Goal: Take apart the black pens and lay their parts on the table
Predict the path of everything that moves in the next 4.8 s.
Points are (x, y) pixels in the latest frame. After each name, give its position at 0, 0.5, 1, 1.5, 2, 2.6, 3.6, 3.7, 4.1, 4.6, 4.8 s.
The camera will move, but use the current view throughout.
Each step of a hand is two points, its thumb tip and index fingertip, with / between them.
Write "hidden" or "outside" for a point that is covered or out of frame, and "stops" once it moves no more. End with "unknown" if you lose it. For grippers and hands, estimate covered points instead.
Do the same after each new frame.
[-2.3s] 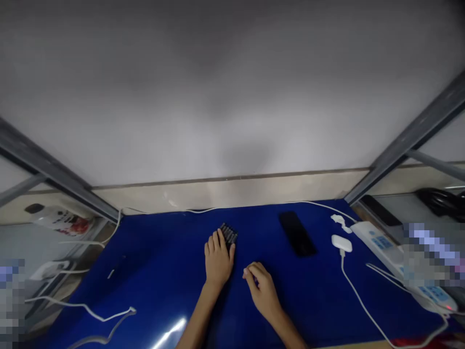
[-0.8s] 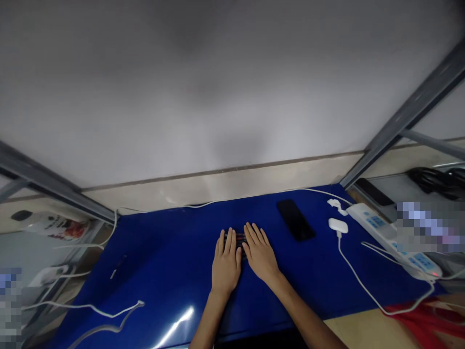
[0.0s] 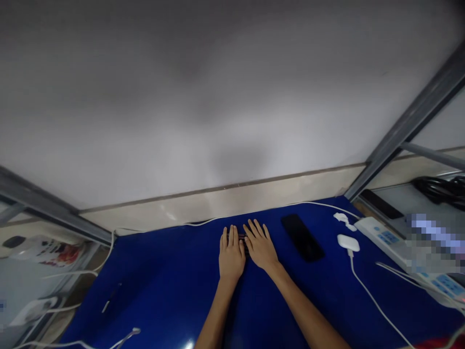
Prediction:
bunch of black pens: (243, 238) (242, 225) (243, 226) (245, 232) (248, 241) (252, 243) (247, 242) (247, 241) (247, 238) stops
left hand: (241, 242)/(237, 226) (240, 228)/(237, 215) (241, 227)/(238, 217) (244, 237)/(241, 225) (246, 243)/(243, 229) (253, 255)/(252, 253) (244, 244)/(244, 240) (244, 245)/(245, 239) (247, 245)/(249, 239) (248, 245)/(249, 242) (246, 244)/(247, 245)
right hand: (248, 238)/(243, 225) (247, 222)/(245, 214) (247, 221)/(246, 217) (249, 238)/(246, 224) (255, 238)/(251, 227) (259, 237)/(254, 235) (255, 241)/(247, 236) (255, 241)/(247, 236) (251, 244)/(244, 242) (252, 244)/(248, 245) (251, 244)/(247, 240)

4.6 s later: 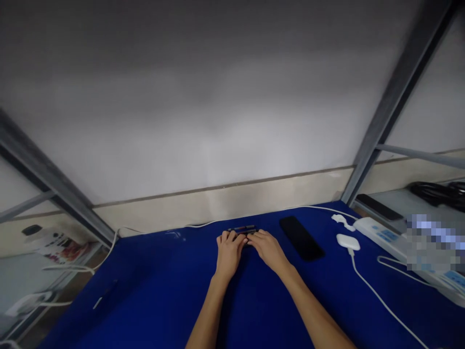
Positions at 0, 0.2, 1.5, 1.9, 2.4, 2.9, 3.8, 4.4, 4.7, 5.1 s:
left hand: (244, 239)/(246, 239) (243, 238)/(244, 242) (244, 239)/(246, 239) (243, 238)/(245, 239) (246, 241)/(249, 240) (247, 241)/(248, 240) (241, 235)/(237, 248) (244, 236)/(242, 246) (246, 237)/(245, 244) (252, 242)/(251, 245)
right hand: (249, 239)/(246, 242) (248, 240)/(244, 238) (251, 235)/(248, 235) (251, 232)/(248, 236) (252, 231)/(249, 229) (251, 233)/(248, 230) (265, 222)/(259, 224) (266, 234)/(265, 236) (264, 225)/(261, 235) (253, 233)/(257, 246)

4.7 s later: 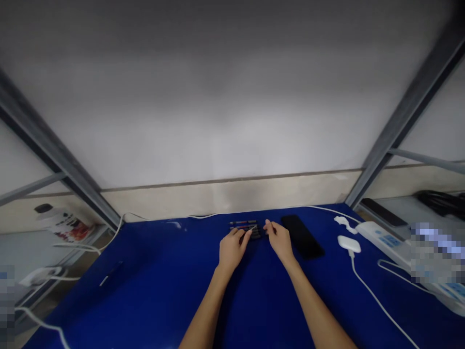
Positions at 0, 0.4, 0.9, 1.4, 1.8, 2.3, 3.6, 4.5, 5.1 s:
left hand: (249, 232)/(247, 238) (254, 237)/(253, 240) (249, 235)/(250, 233) (240, 225)/(236, 239) (232, 224)/(234, 237) (232, 225)/(233, 237) (232, 225)/(233, 236) (235, 228)/(234, 238) (244, 231)/(240, 238)
right hand: (267, 221)/(264, 231) (256, 228)/(259, 241) (260, 225)/(261, 233) (260, 225)/(260, 233) (255, 230)/(255, 237) (255, 229)/(255, 235) (256, 229)/(256, 232) (258, 226)/(258, 234) (266, 224)/(266, 226)

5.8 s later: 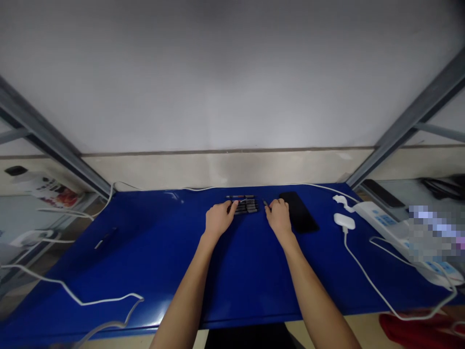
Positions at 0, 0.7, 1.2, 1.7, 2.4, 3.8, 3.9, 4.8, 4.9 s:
black pen: hidden hidden hidden hidden hidden (247, 199) (250, 201) (265, 213) (265, 213)
left hand: (237, 203)/(232, 211) (240, 205)/(233, 213) (242, 205)/(236, 213) (251, 212)/(251, 209) (251, 212)/(250, 213) (235, 195)/(237, 196) (239, 197)/(242, 203) (250, 204)/(264, 221) (250, 204)/(265, 221)
right hand: (266, 203)/(268, 207) (265, 194)/(264, 195) (259, 197)/(258, 199) (252, 200)/(257, 215) (251, 203)/(256, 215) (251, 203)/(248, 202) (259, 198)/(258, 204) (279, 192)/(278, 205) (281, 192)/(279, 205)

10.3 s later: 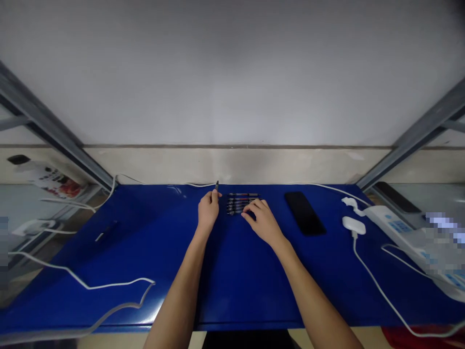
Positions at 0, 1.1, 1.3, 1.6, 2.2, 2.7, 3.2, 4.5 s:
black pen: (215, 193) (216, 205) (213, 209) (213, 209) (214, 205) (196, 205) (195, 205) (192, 208)
black pen: (240, 213) (244, 218) (245, 214) (247, 208) (252, 195) (250, 195) (250, 196) hidden
left hand: (217, 190)/(222, 197) (226, 194)/(226, 191) (248, 208)/(246, 205) (246, 206)/(245, 206) (215, 203)/(209, 205) (197, 201)/(193, 205) (197, 202)/(191, 204) (247, 209)/(246, 207)
right hand: (243, 214)/(243, 214) (249, 217)/(249, 216) (250, 215)/(248, 213) (252, 209)/(247, 207) (259, 204)/(255, 202) (258, 204)/(254, 202) (258, 204)/(254, 202) (252, 209)/(245, 208)

